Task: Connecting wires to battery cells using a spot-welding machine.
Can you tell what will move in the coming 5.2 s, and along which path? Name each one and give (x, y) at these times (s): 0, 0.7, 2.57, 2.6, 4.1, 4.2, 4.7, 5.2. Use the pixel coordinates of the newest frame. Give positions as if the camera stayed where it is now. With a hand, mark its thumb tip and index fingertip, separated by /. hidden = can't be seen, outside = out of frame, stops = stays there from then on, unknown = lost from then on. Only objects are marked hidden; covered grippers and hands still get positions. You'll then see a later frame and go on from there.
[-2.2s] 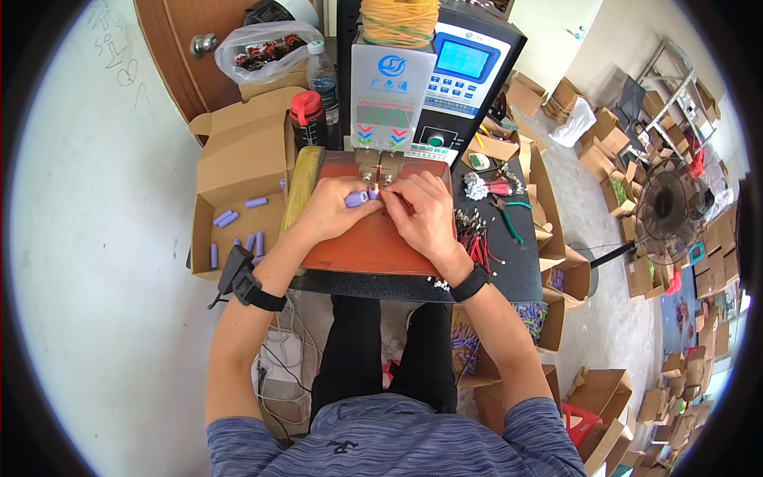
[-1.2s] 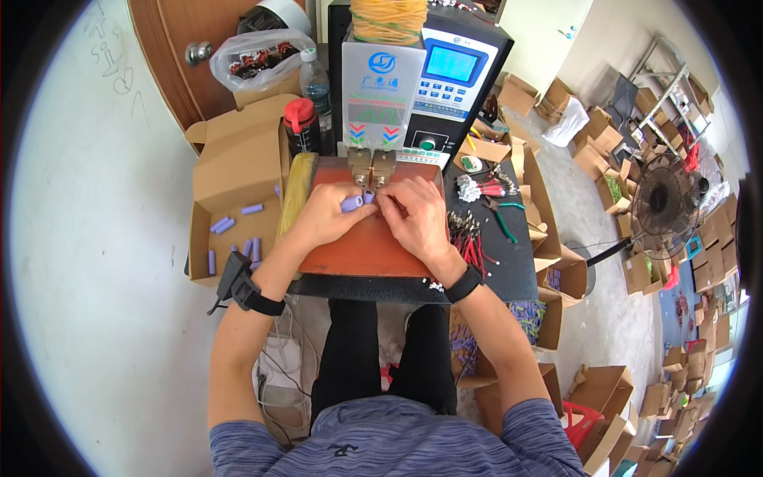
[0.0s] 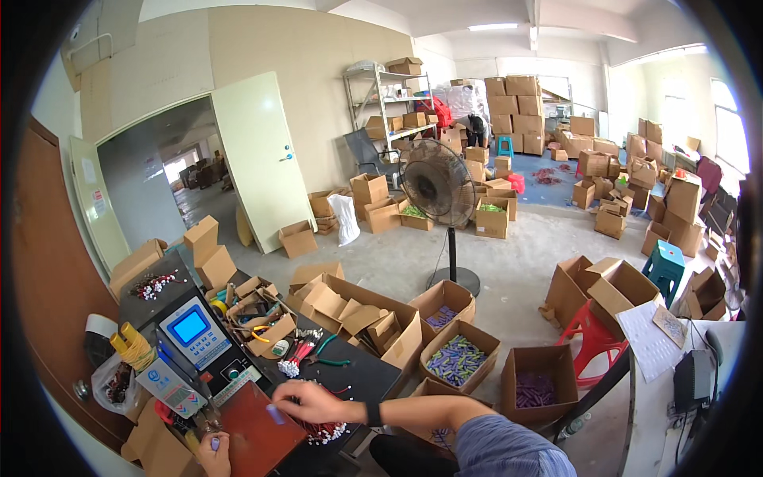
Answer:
purple battery cell: (215, 444) (214, 442) (238, 442) (238, 440) (233, 432) stops
red and black wire lead: hidden hidden (327, 383) (327, 382) (244, 420) stops
left hand: (220, 436)/(219, 435) (221, 435)/(220, 437) (235, 440)/(232, 432) stops
right hand: (279, 406)/(278, 404) (333, 400)/(337, 393) (326, 367)/(327, 366) (326, 363)/(327, 362) (239, 425)/(237, 424) stops

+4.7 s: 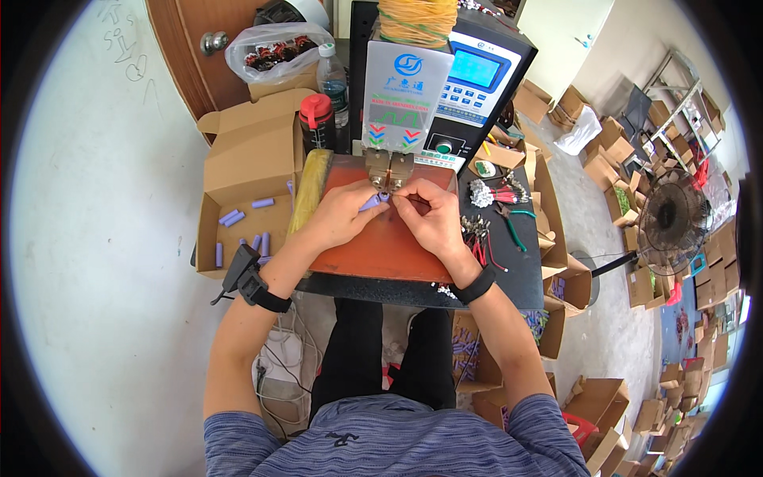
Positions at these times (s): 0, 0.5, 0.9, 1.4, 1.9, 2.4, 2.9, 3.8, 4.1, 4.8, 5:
purple battery cell: (370, 203) (370, 204) (359, 190) (363, 205) (362, 205) (363, 205) (362, 203) (375, 205) (382, 208) stops
purple battery cell: hidden hidden hidden hidden hidden hidden hidden (346, 198) (356, 200) (355, 204) (361, 203)
red and black wire lead: hidden hidden hidden hidden hidden hidden hidden (491, 256) (495, 246) (505, 217) (453, 206)
left hand: (383, 209)/(390, 189) (383, 206)/(386, 193) (374, 194)/(376, 185) (381, 210)/(382, 198) (378, 208)/(380, 198) (377, 208)/(379, 197) (381, 209)/(382, 196) (372, 209)/(373, 199) (377, 211)/(382, 197) stops
right hand: (396, 200)/(397, 197) (396, 201)/(398, 196) (413, 192)/(413, 183) (402, 198)/(405, 193) (396, 199)/(399, 197) (397, 198)/(402, 199) (400, 198)/(403, 196) (505, 272)/(507, 269) (487, 240)/(495, 242) (505, 220)/(504, 216) (457, 207)/(457, 204)

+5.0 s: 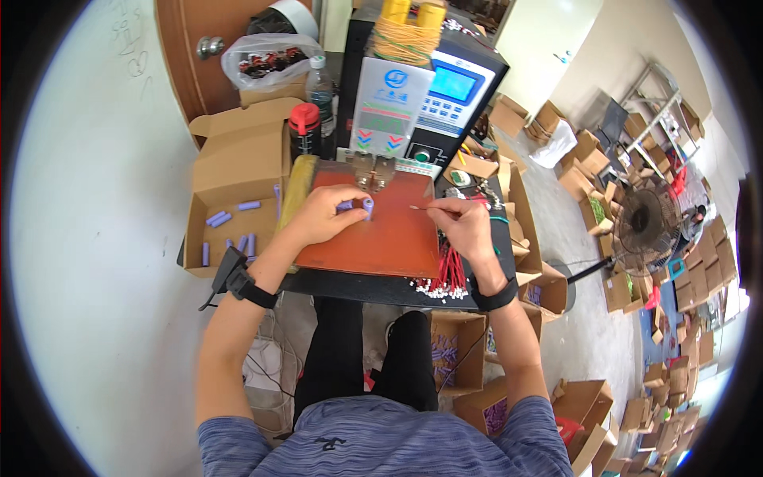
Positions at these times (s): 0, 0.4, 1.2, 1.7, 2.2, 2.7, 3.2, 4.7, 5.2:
purple battery cell: (345, 205) (344, 205) (343, 204) (344, 203) (340, 199) (345, 206) (345, 207) (354, 198) (364, 200)
red and black wire lead: (429, 209) (392, 198) (386, 202) (386, 202) (388, 197) (383, 206) (384, 205) hidden hidden
red and black wire lead: hidden hidden hidden hidden hidden hidden hidden (464, 265) (479, 258)
right hand: (433, 210)/(433, 207) (385, 198)/(384, 195) (378, 200)/(381, 198) (378, 200)/(382, 198) (390, 198)/(390, 190) (386, 199)/(389, 199) (381, 200)/(384, 200) (461, 260)/(464, 267) (479, 253)/(473, 251)

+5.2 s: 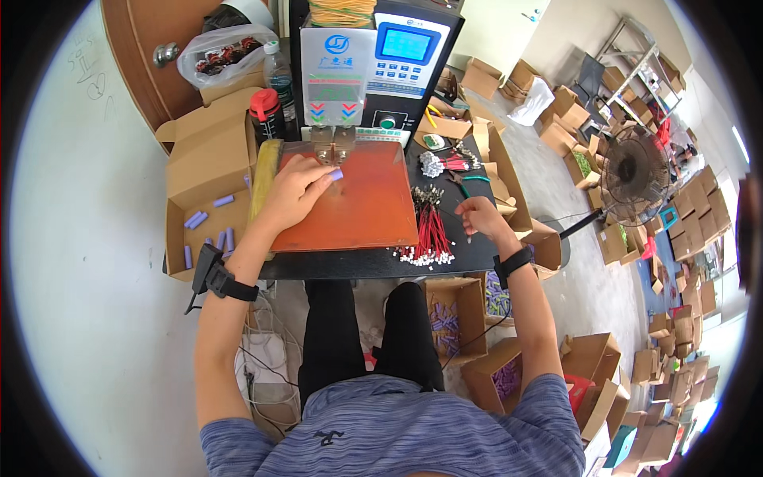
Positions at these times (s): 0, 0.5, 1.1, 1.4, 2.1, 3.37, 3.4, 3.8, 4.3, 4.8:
purple battery cell: (335, 175) (331, 181) (334, 177) (337, 178) (337, 179) (335, 182) (335, 182) (335, 182) (320, 171) (334, 177)
red and black wire lead: (465, 221) (477, 199) (374, 168) (372, 183) (371, 181) (364, 175) (364, 175) (362, 175) (361, 163) (355, 179)
left hand: (328, 183)/(331, 171) (333, 189)/(335, 175) (337, 189)/(333, 180) (340, 191)/(334, 181) (337, 188)/(336, 181) (334, 187)/(332, 188) (334, 187)/(332, 187) (336, 186)/(331, 187) (326, 179)/(322, 172) (337, 188)/(335, 183)
right hand: (464, 216)/(457, 215) (478, 201)/(475, 201) (366, 169)/(364, 165) (359, 165)/(355, 165) (357, 174)/(356, 173) (352, 174)/(353, 172) (351, 175)/(353, 172) (352, 176)/(354, 171) (367, 163)/(367, 156) (355, 171)/(357, 167)

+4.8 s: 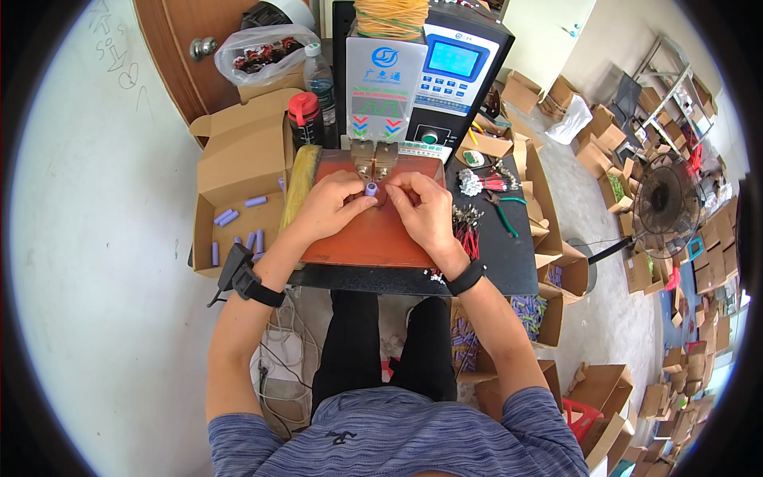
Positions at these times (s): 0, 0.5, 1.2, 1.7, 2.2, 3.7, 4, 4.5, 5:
purple battery cell: (371, 191) (371, 191) (371, 191) (372, 191) (376, 194) (437, 207) (443, 207) (430, 201) (405, 195)
red and black wire lead: (392, 194) (390, 192) (389, 192) (390, 188) (391, 184) hidden hidden hidden (420, 198)
left hand: (372, 202)/(371, 197) (373, 201)/(375, 196) (372, 199)/(374, 196) (371, 203)/(370, 193) (245, 253)/(222, 258) (231, 277)/(235, 276) (249, 271)/(256, 259) (285, 249)/(280, 241) (259, 238)/(252, 235)
right hand: (392, 187)/(395, 183) (384, 190)/(388, 185) (385, 190)/(387, 185) (386, 187)/(388, 185) (391, 187)/(393, 183) (450, 204)/(455, 191) (456, 204)/(461, 191) (445, 196)/(445, 198) (429, 201)/(428, 197)

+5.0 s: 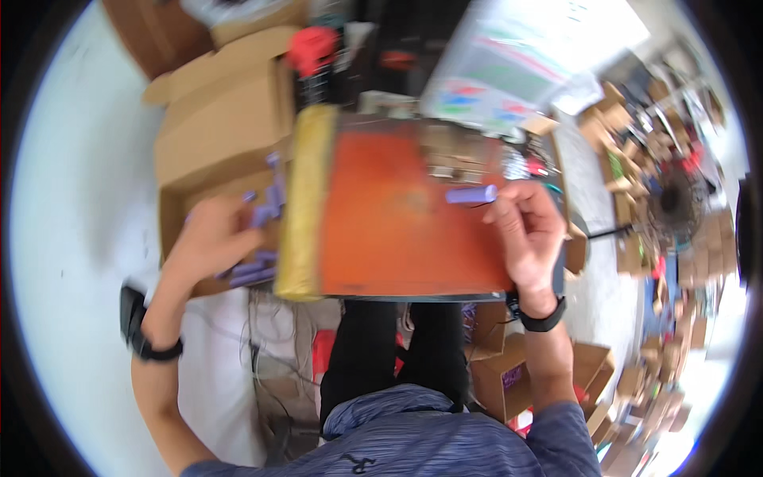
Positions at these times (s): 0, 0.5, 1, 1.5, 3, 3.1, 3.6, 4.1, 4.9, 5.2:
purple battery cell: hidden (409, 377) (504, 333) (557, 342) (567, 342) (565, 345) (508, 333) (422, 293) (428, 185) (426, 185)
green-handled cutting pliers: (555, 210) (555, 210) (549, 230) (609, 369) (575, 375) (573, 342) (541, 206) stops
left hand: (252, 238)/(241, 232) (408, 385)/(407, 363) (499, 342)/(518, 315) (552, 355)/(568, 336) (561, 354)/(572, 343) (560, 354)/(571, 342) (499, 316)/(524, 315) (441, 288)/(436, 283) (436, 203)/(429, 191) (432, 203)/(425, 192)
right hand: (503, 209)/(502, 204) (544, 268)/(557, 244) (542, 238)/(552, 219) (578, 346)/(592, 336) (554, 368)/(561, 363) (558, 341)/(560, 338) (534, 207)/(557, 207) (524, 248)/(523, 247) (534, 252)/(525, 245) (534, 245)/(531, 241)

